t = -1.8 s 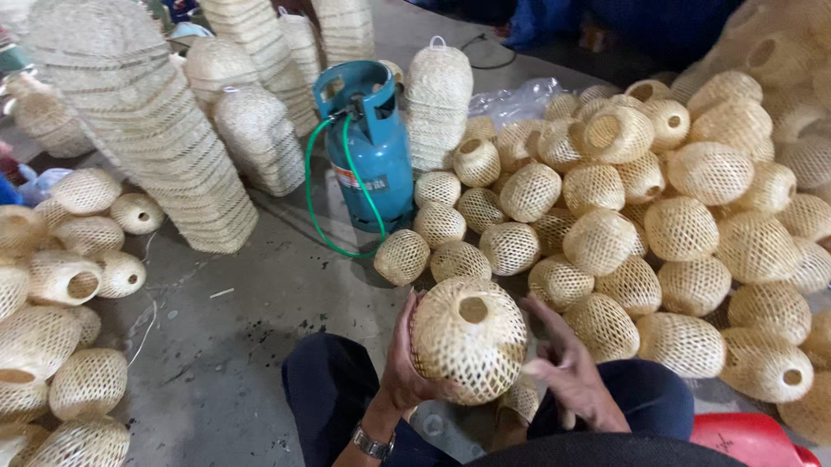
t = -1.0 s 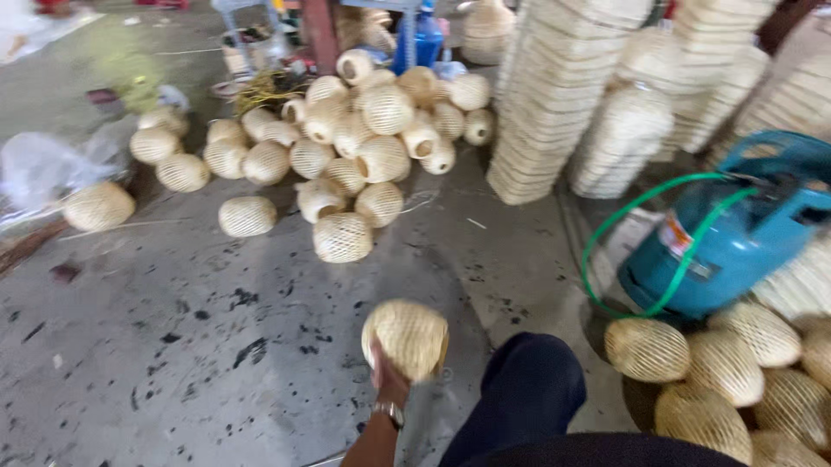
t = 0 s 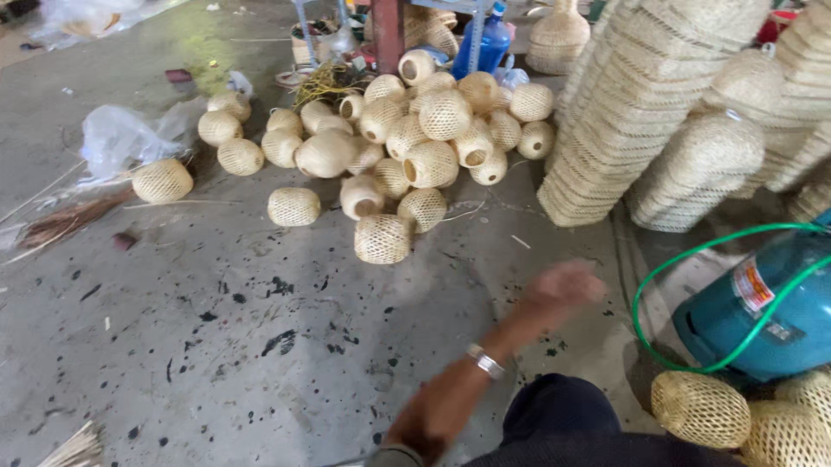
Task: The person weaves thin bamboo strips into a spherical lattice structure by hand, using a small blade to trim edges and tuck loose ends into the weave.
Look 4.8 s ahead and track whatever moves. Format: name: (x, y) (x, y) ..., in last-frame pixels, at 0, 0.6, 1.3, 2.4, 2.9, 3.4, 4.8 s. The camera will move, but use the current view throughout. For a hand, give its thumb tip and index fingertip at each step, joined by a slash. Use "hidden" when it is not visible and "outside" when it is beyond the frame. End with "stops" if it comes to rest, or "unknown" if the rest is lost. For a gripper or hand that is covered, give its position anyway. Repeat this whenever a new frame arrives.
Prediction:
woven bamboo lantern with wide rim: (465, 273) (465, 273) (516, 319) (494, 320) (471, 300) (443, 279) (495, 267)
knife with wooden handle: hidden hidden (517, 378) (506, 415) (553, 346) (576, 325) (598, 300)
left hand: (590, 287)/(597, 261) (497, 353)/(479, 309) (480, 425)/(473, 372) (484, 386)/(431, 283) (484, 366)/(409, 273) (487, 346)/(424, 265) (484, 354)/(460, 321)
right hand: (600, 385)/(599, 400) (571, 374)/(582, 381) (536, 332)/(536, 336) (538, 330)/(508, 322) (567, 322)/(541, 302) (568, 327)/(556, 301) (584, 292)/(587, 258)

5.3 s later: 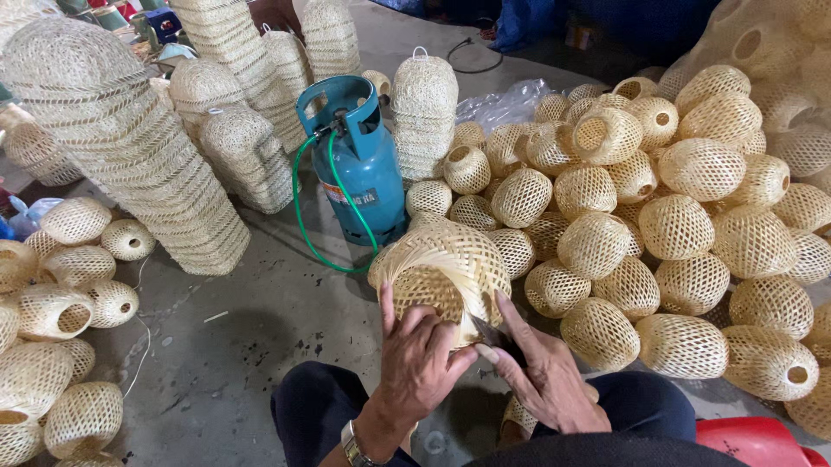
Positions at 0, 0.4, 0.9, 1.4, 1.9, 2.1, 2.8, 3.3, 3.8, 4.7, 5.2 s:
woven bamboo lantern with wide rim: (444, 280) (447, 284) (452, 298) (459, 316) (454, 311) (452, 309) (449, 305) (430, 295) (425, 282) (430, 291) (444, 294)
knife with wooden handle: (517, 353) (517, 345) (555, 311) (520, 342) (522, 342) (523, 342) (542, 371) (531, 373) (509, 374) stops
left hand: (476, 353)/(450, 341) (482, 359)/(448, 340) (476, 368)/(436, 353) (475, 366)/(446, 341) (472, 363)/(441, 336) (472, 357)/(440, 343) (473, 365)/(436, 355) stops
right hand: (487, 355)/(501, 292) (491, 349)/(499, 294) (537, 304)/(538, 275) (489, 343)/(489, 275) (490, 345)/(474, 297) (491, 344)/(473, 311) (492, 364)/(478, 322) (496, 350)/(495, 312) (483, 373)/(493, 312) (496, 359)/(488, 318) (549, 339)/(542, 288)

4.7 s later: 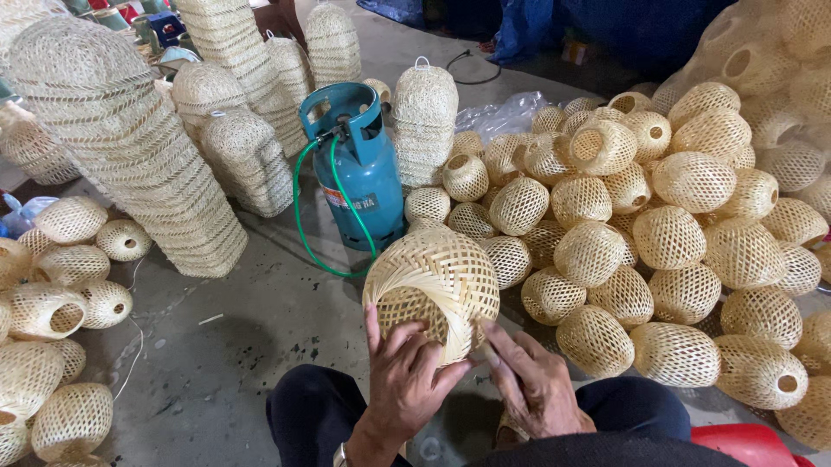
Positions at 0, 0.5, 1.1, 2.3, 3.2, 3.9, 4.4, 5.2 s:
woven bamboo lantern with wide rim: (431, 293) (445, 297) (438, 286) (430, 285) (432, 296) (467, 321) (487, 303) (449, 302)
knife with wooden handle: (513, 376) (513, 376) (514, 375) (511, 373) hidden (583, 338) (578, 363) (534, 368)
left hand: (467, 364)/(439, 358) (471, 365)/(435, 355) (466, 372)/(440, 355) (466, 364)/(443, 360) (476, 367)/(440, 363) (461, 366)/(438, 349) (450, 369)/(440, 336) (459, 367)/(443, 330)
right hand: (495, 361)/(488, 320) (548, 342)/(541, 292) (489, 380)/(508, 312) (483, 371)/(491, 320) (534, 326)/(539, 294) (566, 319)/(571, 304) (550, 347)/(562, 305) (486, 377)/(471, 317)

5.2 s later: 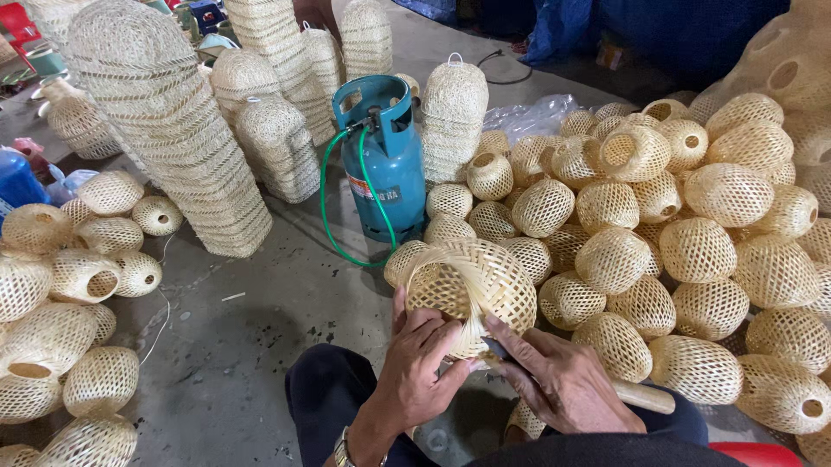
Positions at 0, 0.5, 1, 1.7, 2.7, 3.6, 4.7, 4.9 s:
woven bamboo lantern with wide rim: (469, 298) (468, 303) (467, 304) (486, 303) (466, 295) (500, 306) stops
knife with wooden handle: (552, 371) (552, 373) (584, 336) (562, 368) (534, 371) (593, 368) (582, 370) (582, 370)
left hand: (475, 364)/(461, 326) (476, 366)/(462, 329) (472, 360)/(457, 325) (465, 346)/(471, 319) (467, 347)/(463, 319) (432, 321)/(445, 315) (450, 355)/(460, 317) (450, 354)/(462, 324)
right hand: (502, 376)/(491, 315) (504, 374)/(481, 319) (561, 313)/(559, 284) (543, 327)/(555, 295) (488, 383)/(491, 325) (558, 346)/(578, 307) (555, 359)/(568, 311) (554, 360)/(567, 313)

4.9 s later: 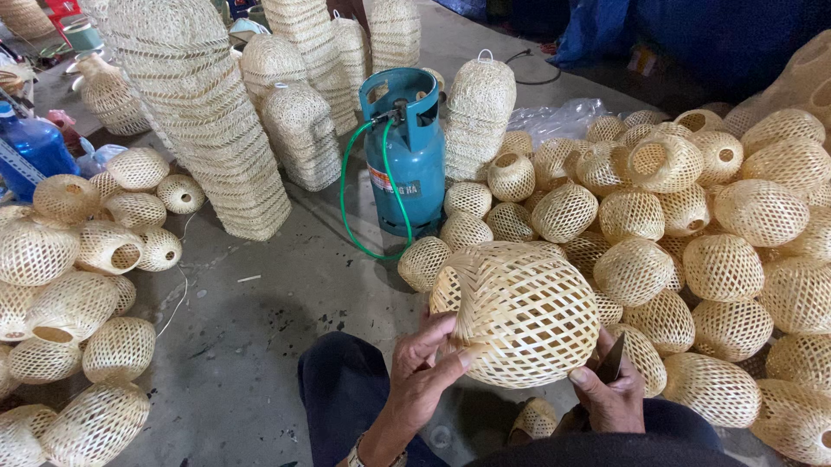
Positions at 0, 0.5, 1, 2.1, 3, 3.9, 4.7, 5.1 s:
woven bamboo lantern with wide rim: (515, 314) (505, 308) (490, 304) (496, 303) (521, 306) stops
knife with wooden handle: (599, 381) (610, 384) (553, 388) (609, 377) (590, 377) (584, 383) (586, 382) (597, 386)
left hand: (471, 355)/(483, 325) (479, 359)/(479, 319) (488, 364)/(484, 326) (470, 347)/(467, 337) (483, 364)/(468, 336) (487, 341)/(489, 331) (493, 355)/(495, 340) (489, 345)/(492, 307)
right hand: (571, 369)/(586, 322) (572, 371)/(594, 325) (509, 378)/(508, 352) (571, 349)/(583, 334) (571, 362)/(586, 311) (576, 358)/(579, 305) (583, 358)/(599, 305) (595, 354)/(602, 310)

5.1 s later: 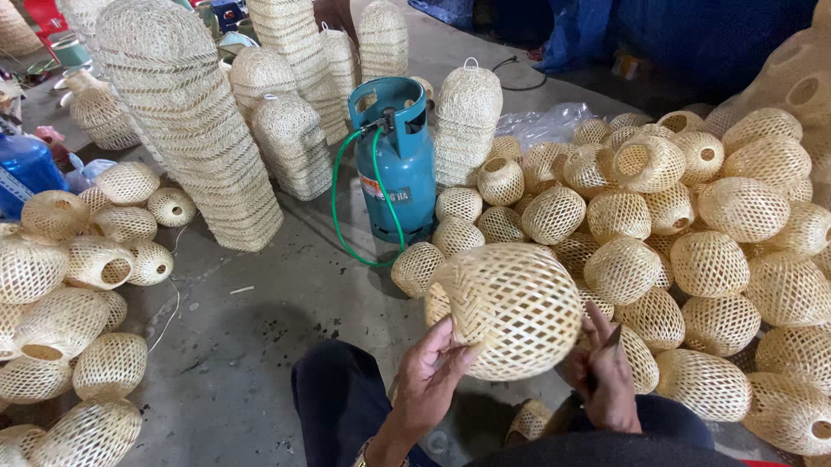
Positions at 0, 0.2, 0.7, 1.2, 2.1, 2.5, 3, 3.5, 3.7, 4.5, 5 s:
woven bamboo lantern with wide rim: (504, 311) (491, 307) (474, 300) (458, 295) (463, 302) (453, 303) (458, 305) (469, 301) (469, 301) (460, 299) (463, 306)
knife with wooden handle: (587, 383) (580, 382) (556, 379) (550, 385) (536, 387) (521, 384) (503, 380) (514, 374) (513, 372) (503, 370) (503, 377)
left hand: (477, 346)/(479, 308) (479, 353)/(478, 312) (476, 359)/(462, 321) (469, 352)/(455, 314) (475, 356)/(461, 319) (472, 357)/(457, 318) (469, 355)/(452, 311) (472, 358)/(459, 309) (473, 359)/(458, 310) (469, 357)/(454, 310) (464, 362)/(458, 310)
right hand: (583, 351)/(590, 308) (602, 337)/(599, 307) (508, 371)/(519, 312) (508, 375)/(496, 328) (497, 366)/(495, 319) (494, 369)/(490, 332) (489, 381)/(482, 347) (491, 376)/(502, 320) (489, 375)/(490, 327) (482, 372)/(480, 322) (486, 379)/(471, 340)

